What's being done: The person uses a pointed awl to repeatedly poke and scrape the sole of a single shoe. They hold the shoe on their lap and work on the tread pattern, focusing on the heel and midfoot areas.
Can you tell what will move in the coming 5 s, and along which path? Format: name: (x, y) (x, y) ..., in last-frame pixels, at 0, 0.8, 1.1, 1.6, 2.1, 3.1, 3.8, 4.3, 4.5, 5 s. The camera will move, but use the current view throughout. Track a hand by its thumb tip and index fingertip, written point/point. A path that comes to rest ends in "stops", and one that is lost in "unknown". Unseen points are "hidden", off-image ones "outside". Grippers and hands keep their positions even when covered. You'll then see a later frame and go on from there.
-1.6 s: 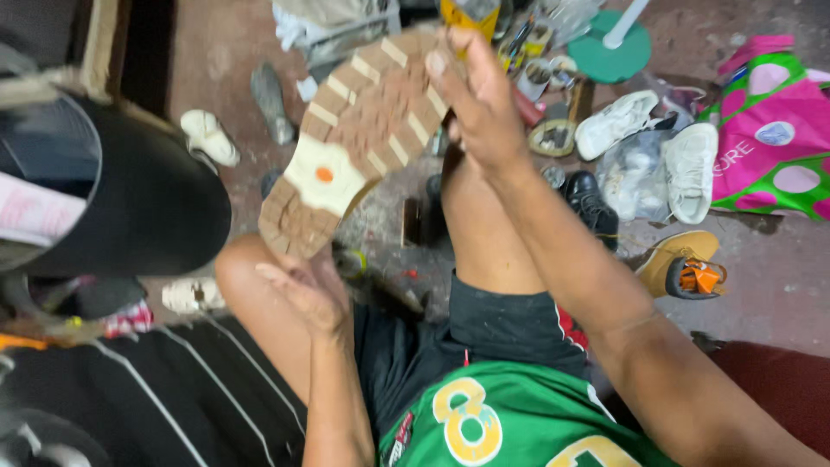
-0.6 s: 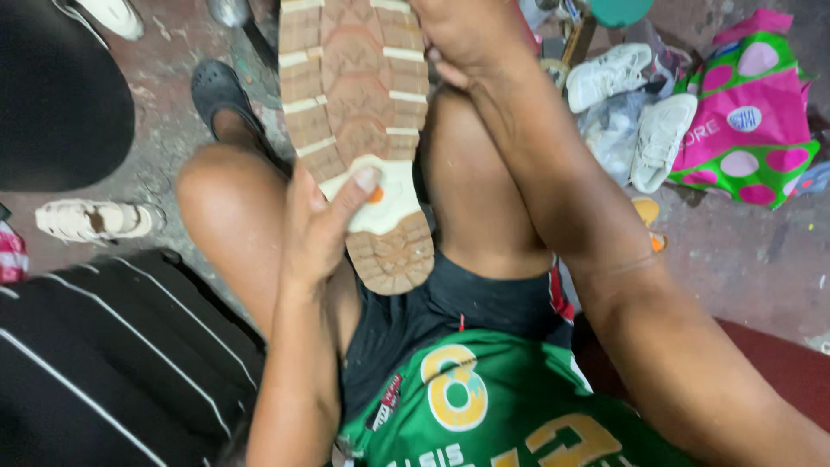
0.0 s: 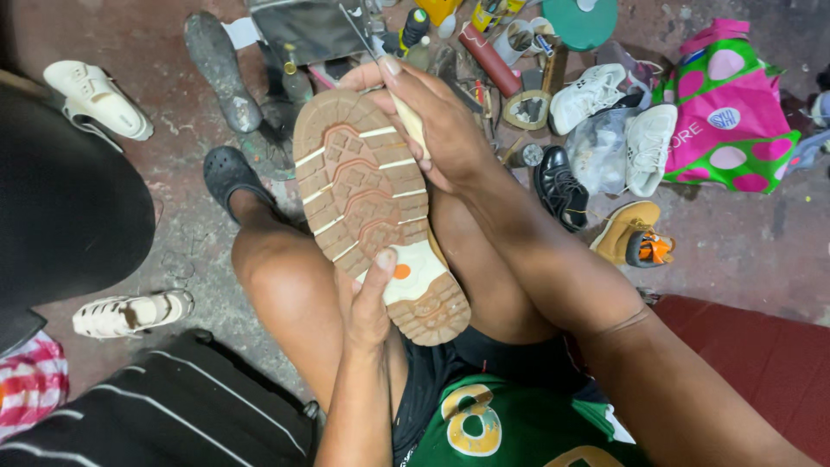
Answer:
tan work boot with brown treaded sole: (376, 218) (294, 231) (298, 224) (305, 228) (360, 229) (291, 237) (292, 235) stops
awl with pale wooden handle: (393, 91) (455, 257) (461, 256) (487, 262) (493, 227) (445, 277) (447, 270) stops
left hand: (388, 259)/(373, 213) (289, 258)/(312, 216) (332, 251)/(319, 221) (366, 264)/(321, 244) (392, 249)/(381, 238) (339, 262)/(320, 243) (353, 280)/(322, 249) (374, 287)/(337, 252) (376, 293)/(337, 254) (381, 293)/(345, 258)
right hand: (391, 64)/(347, 89) (424, 290)/(422, 238) (428, 293)/(431, 238) (452, 280)/(454, 238) (468, 255)/(466, 231) (473, 299)/(458, 272) (476, 296)/(459, 266) stops

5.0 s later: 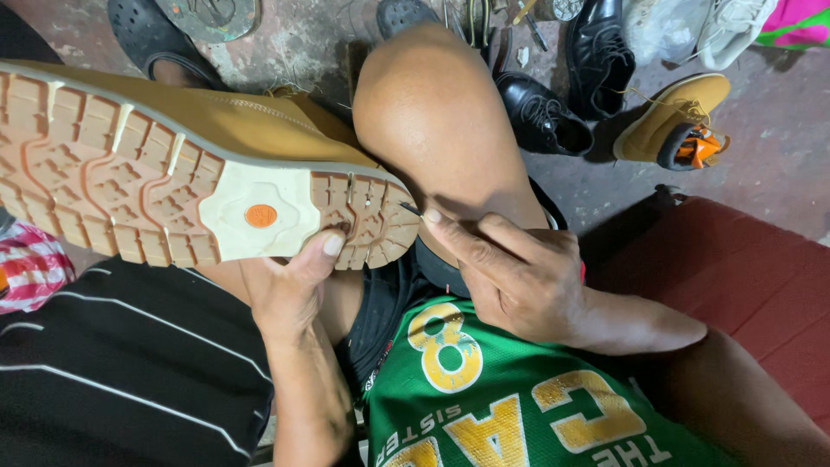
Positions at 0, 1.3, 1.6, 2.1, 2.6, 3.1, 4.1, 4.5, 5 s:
tan work boot with brown treaded sole: (207, 171) (207, 180) (207, 171) (210, 170) (210, 178) (210, 181) (230, 187) (241, 182) (240, 182)
awl with pale wooden handle: (418, 213) (408, 217) (410, 222) (411, 222) (407, 221) (406, 218) (413, 237) (412, 228) (408, 226)
left hand: (339, 239)/(291, 186) (337, 243)/(282, 183) (333, 244)/(279, 179) (331, 239)/(283, 176) (348, 246)/(299, 190) (349, 254)/(297, 192) (359, 267)/(317, 201) (366, 262)/(329, 200) (365, 262)/(324, 199)
right hand: (464, 243)/(436, 213) (457, 239)/(424, 220) (465, 246)/(431, 225) (463, 245)/(430, 228) (461, 241)/(424, 223) (454, 240)/(421, 223) (461, 257)/(429, 236) (464, 248)/(427, 233) (459, 244)/(421, 229)

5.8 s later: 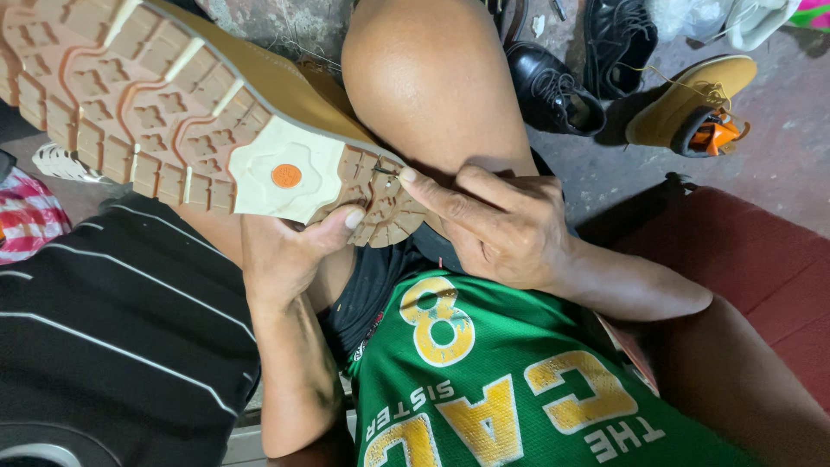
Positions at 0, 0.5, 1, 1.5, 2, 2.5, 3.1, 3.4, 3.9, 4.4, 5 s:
awl with pale wooden handle: (394, 173) (397, 181) (396, 178) (391, 176) (387, 172) (385, 168) (390, 169) (400, 181) (447, 205) (405, 185) (398, 182)
right hand: (447, 204)/(411, 176) (454, 206)/(415, 183) (445, 213)/(411, 182) (450, 209)/(408, 186) (433, 215)/(402, 180) (430, 214)/(401, 177) (449, 198)/(407, 173) (452, 212)/(415, 181) (493, 229)/(461, 207) (456, 209)/(421, 186) (453, 209)/(412, 187)

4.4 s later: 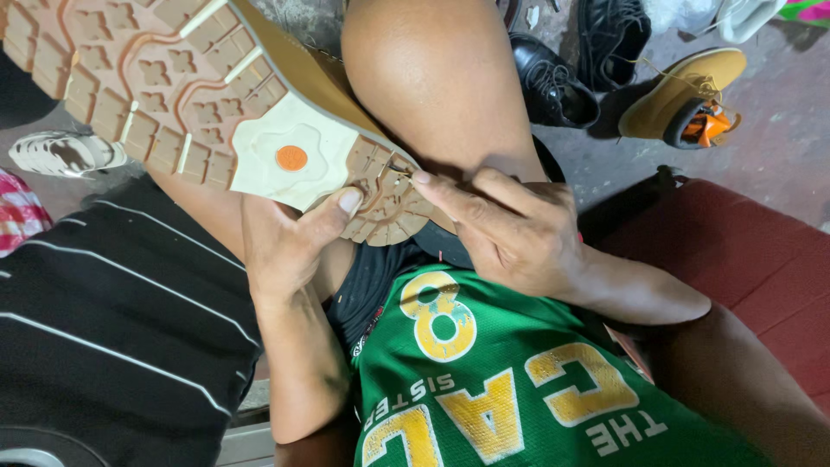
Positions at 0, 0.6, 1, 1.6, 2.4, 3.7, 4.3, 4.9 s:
tan work boot with brown treaded sole: (236, 106) (234, 109) (233, 112) (237, 114) (237, 112) (162, 139) (168, 147) (210, 165)
awl with pale wooden handle: (407, 174) (400, 171) (395, 170) (382, 163) (381, 152) hidden (512, 98) (467, 39)
left hand: (354, 196)/(315, 125) (357, 199)/(316, 125) (363, 207)/(320, 134) (366, 208)/(325, 140) (372, 200)/(324, 137) (288, 192)/(232, 132) (316, 166)/(235, 114) (336, 229)/(305, 149)
right hand: (458, 198)/(424, 174) (455, 198)/(415, 175) (450, 201)/(411, 175) (440, 199)/(403, 167) (440, 193)/(397, 157) outside (434, 169)/(478, 120) (401, 130)/(445, 62)

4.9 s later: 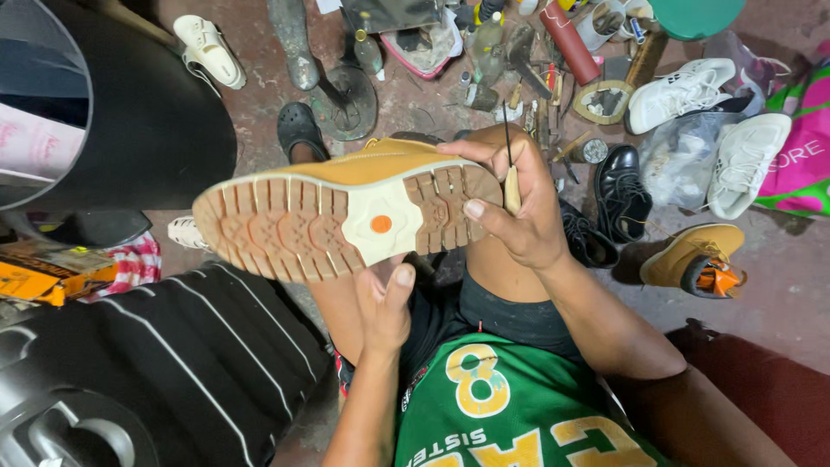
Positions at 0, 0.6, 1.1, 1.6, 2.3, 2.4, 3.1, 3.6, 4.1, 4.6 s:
tan work boot with brown treaded sole: (350, 211) (370, 223) (379, 221) (405, 215) (457, 251) (460, 260) (438, 266) (438, 255) stops
awl with pale wooden handle: (510, 166) (469, 171) (476, 170) (474, 175) (448, 135) (458, 142) (478, 223) (459, 229) stops
left hand: (409, 268)/(397, 219) (380, 232)/(364, 210) (376, 227)/(370, 222) (418, 258)/(391, 157) (476, 257)/(398, 152) (473, 262)/(403, 168) (453, 248)/(396, 189) stops
right hand: (467, 206)/(496, 177) (435, 212)/(465, 186) (442, 213)/(473, 184) (441, 220)/(474, 187) (435, 200)/(445, 156) (438, 171)/(441, 159) (500, 244)/(488, 221) (490, 254)/(473, 230) (488, 251)/(469, 225) (491, 257)/(471, 226)

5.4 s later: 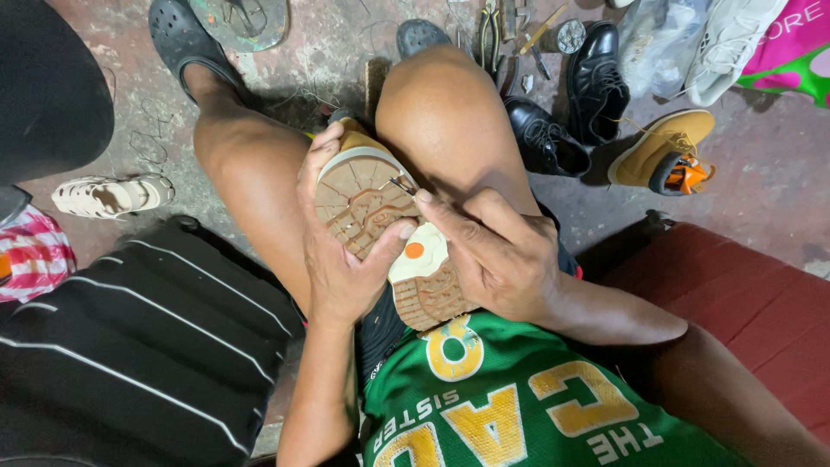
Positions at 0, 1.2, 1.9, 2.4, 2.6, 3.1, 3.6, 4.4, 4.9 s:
tan work boot with brown treaded sole: (392, 227) (393, 226) (390, 236) (402, 241) stops
awl with pale wooden handle: (409, 191) (394, 177) (432, 203) (439, 207) (435, 208) (431, 205) (426, 201) (420, 194) (420, 195)
left hand: (413, 220)/(326, 154) (419, 221)/(327, 151) (409, 226)/(354, 151) (432, 243)/(369, 157) (434, 245)/(366, 156) (431, 245)/(364, 156) stops
right hand: (458, 223)/(427, 193) (454, 215)/(411, 184) (484, 229)/(453, 204) (484, 231)/(457, 212) (480, 231)/(454, 211) (476, 229)/(449, 210) (476, 230)/(445, 207) (484, 220)/(438, 199) (484, 209)/(439, 197)

